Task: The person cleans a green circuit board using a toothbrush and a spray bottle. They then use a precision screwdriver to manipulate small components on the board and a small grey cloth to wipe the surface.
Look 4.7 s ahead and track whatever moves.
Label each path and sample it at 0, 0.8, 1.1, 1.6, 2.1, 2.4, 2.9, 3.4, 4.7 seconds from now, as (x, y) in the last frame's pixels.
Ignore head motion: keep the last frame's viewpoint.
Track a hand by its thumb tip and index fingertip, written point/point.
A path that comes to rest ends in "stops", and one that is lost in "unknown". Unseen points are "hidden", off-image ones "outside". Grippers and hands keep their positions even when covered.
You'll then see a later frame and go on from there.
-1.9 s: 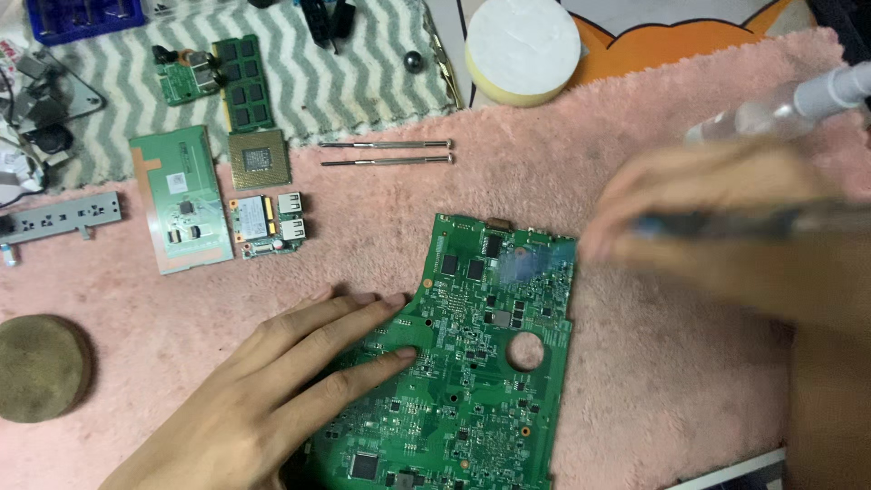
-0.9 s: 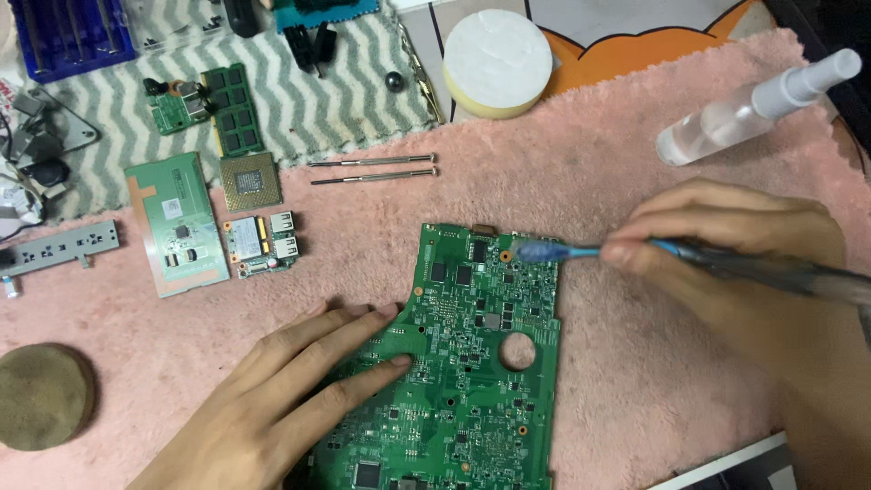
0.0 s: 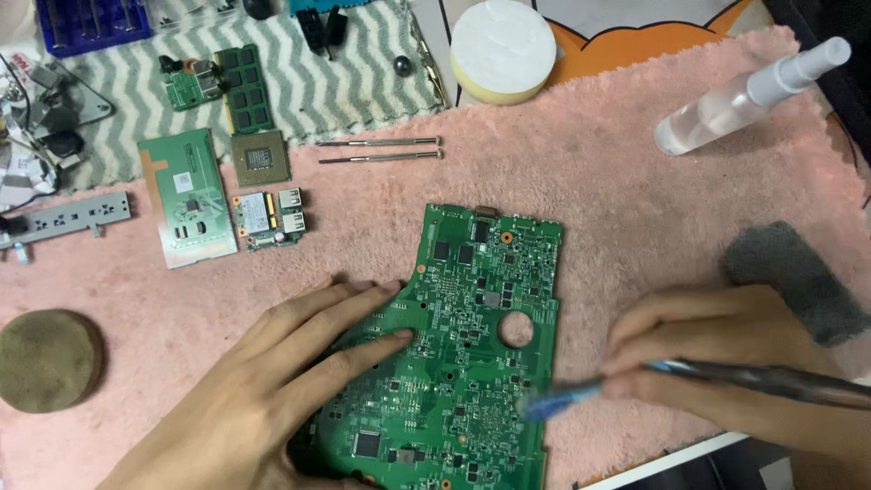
blue and grey toothbrush: (708, 372) (729, 288) (712, 241) (661, 255) (662, 260) (654, 269) (654, 265) (663, 256) (666, 254)
left hand: outside/(407, 335) outside/(390, 348) outside/(388, 334) (398, 336)/(379, 284) (398, 352)/(372, 290) (361, 360)/(412, 336) (362, 354)/(415, 339) (359, 354)/(413, 335) (389, 381)/(357, 304)
right hand: (615, 389)/(603, 383) (677, 250)/(663, 221) (611, 218)/(601, 201) (564, 229)/(571, 236) (572, 230)/(559, 243) (570, 252)/(577, 249) (570, 246)/(580, 238) (587, 238)/(598, 243) (579, 259)/(607, 265)

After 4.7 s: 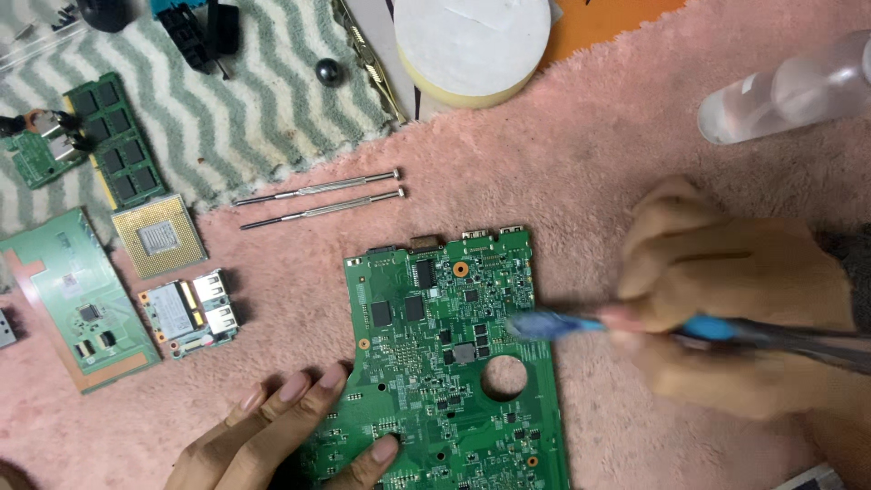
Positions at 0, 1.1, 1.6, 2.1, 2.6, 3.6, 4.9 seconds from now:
blue and grey toothbrush: (721, 331) (684, 344) (740, 357) (737, 365) (712, 351) (689, 303) (709, 339)
left hand: (383, 447)/(329, 372) (326, 464)/(396, 436) outside/(384, 444) outside/(379, 446) outside/(383, 447) outside/(382, 465) outside/(384, 441)
right hand: (597, 329)/(636, 341) (566, 349)/(571, 337) (578, 337)/(626, 354) (575, 364)/(638, 379) (562, 347)/(612, 355) (552, 295)/(568, 303) (542, 307)/(586, 327)

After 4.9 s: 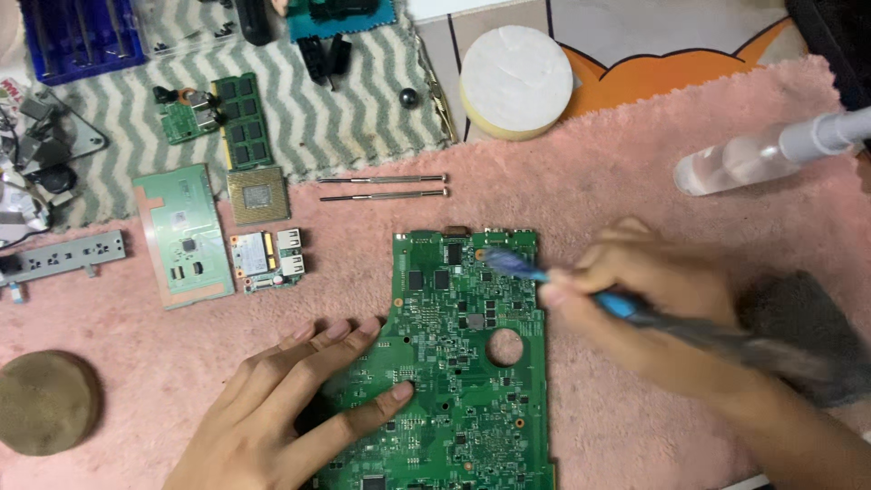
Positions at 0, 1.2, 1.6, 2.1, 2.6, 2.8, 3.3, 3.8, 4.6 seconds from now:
blue and grey toothbrush: (660, 320) (636, 311) (622, 321) (610, 335) (616, 324) (602, 323) (594, 288) (609, 274) (565, 325)
left hand: (352, 442)/(401, 385) (358, 424)/(404, 384) (351, 453)/(402, 388) outside/(404, 389) outside/(403, 386) outside/(404, 388) (378, 489)/(406, 385) (351, 434)/(405, 386) (358, 481)/(402, 390)
right hand: (541, 290)/(572, 307) (537, 307)/(562, 316) (512, 314)/(540, 320) (512, 327)/(557, 337) (512, 319)/(545, 339) (499, 320)/(519, 328) (486, 277)/(499, 281) (504, 257)/(521, 268) (460, 294)/(481, 311)

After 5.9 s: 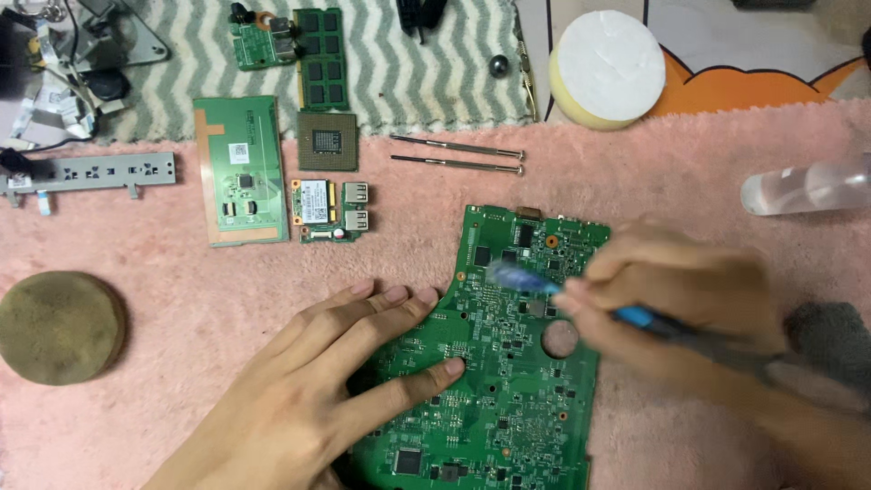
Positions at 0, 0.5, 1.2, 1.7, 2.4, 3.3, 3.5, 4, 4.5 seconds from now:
blue and grey toothbrush: (674, 331) (667, 359) (677, 369) (666, 348) (629, 364) (683, 378) (701, 382) (674, 391) (681, 399)
left hand: outside/(459, 363) outside/(445, 343) (397, 485)/(447, 339) (401, 460)/(447, 342) (401, 475)/(448, 341) (426, 489)/(452, 338) outside/(453, 339) outside/(450, 338) outside/(431, 305)
right hand: (564, 299)/(582, 316) (545, 318)/(582, 334) (552, 340)/(592, 349) (539, 315)/(581, 330) (506, 312)/(552, 337) (578, 352)/(615, 366) (596, 363)/(638, 372) (557, 355)/(603, 370) (583, 369)/(622, 379)

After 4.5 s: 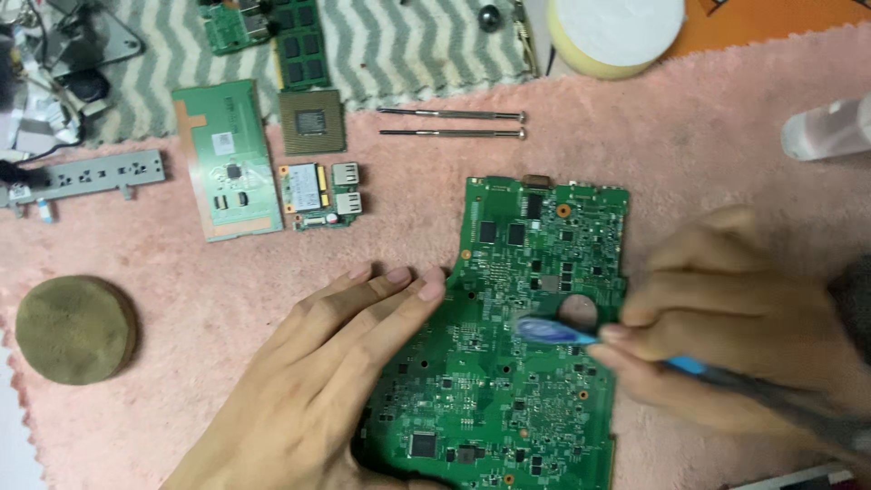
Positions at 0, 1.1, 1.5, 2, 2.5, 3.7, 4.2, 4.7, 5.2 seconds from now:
blue and grey toothbrush: (708, 373) (681, 356) (638, 372) (606, 410) (570, 385) (541, 424) (529, 422) (596, 439) (601, 433)
left hand: outside/(426, 288) outside/(384, 268) outside/(377, 262) outside/(367, 256) outside/(367, 256) outside/(372, 299) outside/(376, 296) outside/(382, 293) outside/(389, 292)
right hand: (599, 345)/(641, 354) (568, 335)/(606, 342) (527, 340)/(546, 341) (498, 365)/(540, 380) (478, 341)/(512, 367) (445, 381)/(485, 407) (428, 366)/(462, 391) (497, 392)/(537, 418) (483, 373)/(531, 407)

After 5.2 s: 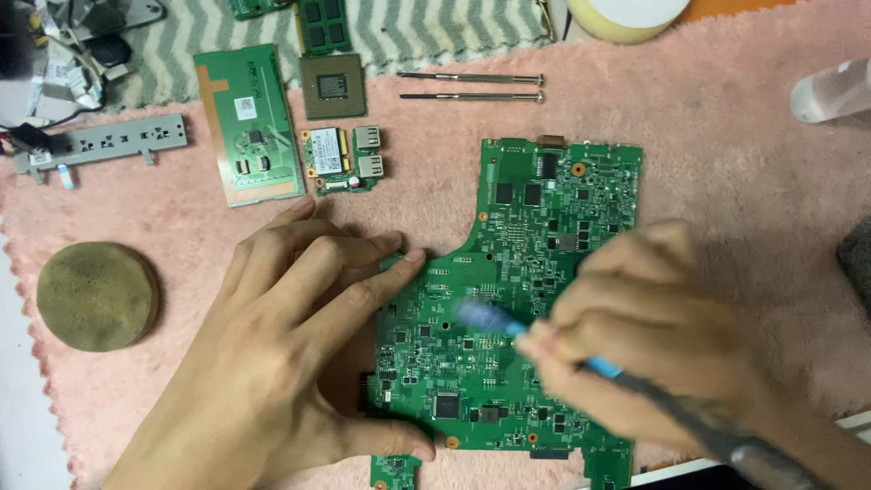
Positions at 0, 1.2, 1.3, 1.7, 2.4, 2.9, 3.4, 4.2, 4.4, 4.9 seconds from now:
blue and grey toothbrush: (633, 384) (751, 375) (728, 375) (753, 399) (814, 435) (806, 429) (787, 442) (787, 417) (753, 449) (750, 411)
left hand: (438, 467)/(420, 252) (439, 466)/(425, 254) (442, 459)/(425, 252) (435, 470)/(426, 249) (430, 469)/(426, 250) (431, 484)/(417, 268) (432, 483)/(417, 271) (433, 480)/(426, 271) (430, 489)/(427, 277) (429, 484)/(395, 287)
right hand: (511, 335)/(562, 363) (653, 343)/(693, 358) (609, 342)/(657, 354) (635, 363)/(674, 371) (668, 393)/(728, 415) (651, 381)/(704, 399) (649, 402)/(698, 426) (651, 373)/(728, 418) (629, 416)/(710, 452) (625, 389)/(698, 415)

